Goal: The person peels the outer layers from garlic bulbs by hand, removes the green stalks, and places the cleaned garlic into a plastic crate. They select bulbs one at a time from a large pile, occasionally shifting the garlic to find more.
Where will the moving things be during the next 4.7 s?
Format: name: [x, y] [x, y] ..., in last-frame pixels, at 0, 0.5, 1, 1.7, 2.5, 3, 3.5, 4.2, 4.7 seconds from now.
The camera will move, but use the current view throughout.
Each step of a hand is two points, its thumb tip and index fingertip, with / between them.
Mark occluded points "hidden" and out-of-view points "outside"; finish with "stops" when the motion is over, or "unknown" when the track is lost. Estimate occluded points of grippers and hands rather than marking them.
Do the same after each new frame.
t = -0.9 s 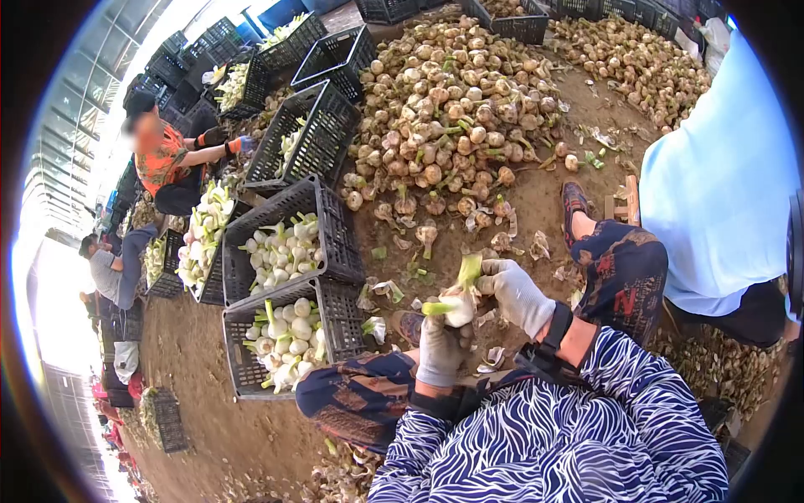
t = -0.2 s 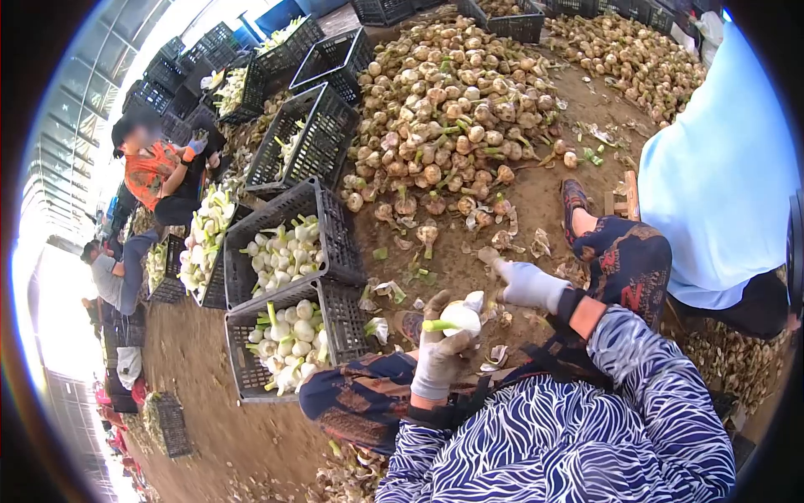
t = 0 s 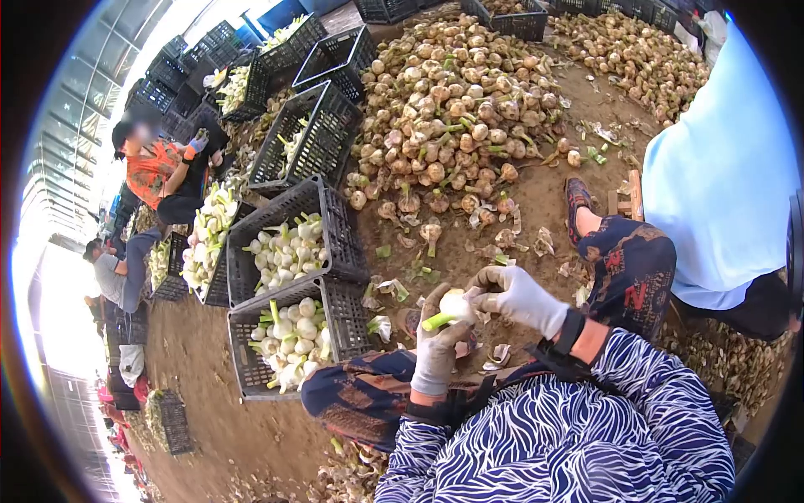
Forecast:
garlic bulb with green stalk: [456, 308] [435, 322] [297, 329] hidden hidden hidden hidden hidden hidden
garlic bulb with green stalk: [431, 231] [431, 231] [431, 231] [440, 238] [447, 300] [453, 292] [448, 292] [467, 310] [477, 328]
left hand: [459, 320]/[444, 289] [412, 315]/[417, 288] [292, 328]/[296, 301] [442, 235]/[432, 230] [416, 297]/[427, 281] [427, 290]/[433, 275] [428, 291]/[441, 275] [434, 306]/[466, 287] [463, 323]/[476, 306]
right hand: [476, 302]/[469, 288] [492, 289]/[494, 284] [509, 309]/[492, 280] [513, 210]/[509, 188] [452, 288]/[443, 286] [472, 283]/[462, 278] [472, 300]/[463, 298] [489, 245]/[478, 237] [489, 283]/[485, 263]

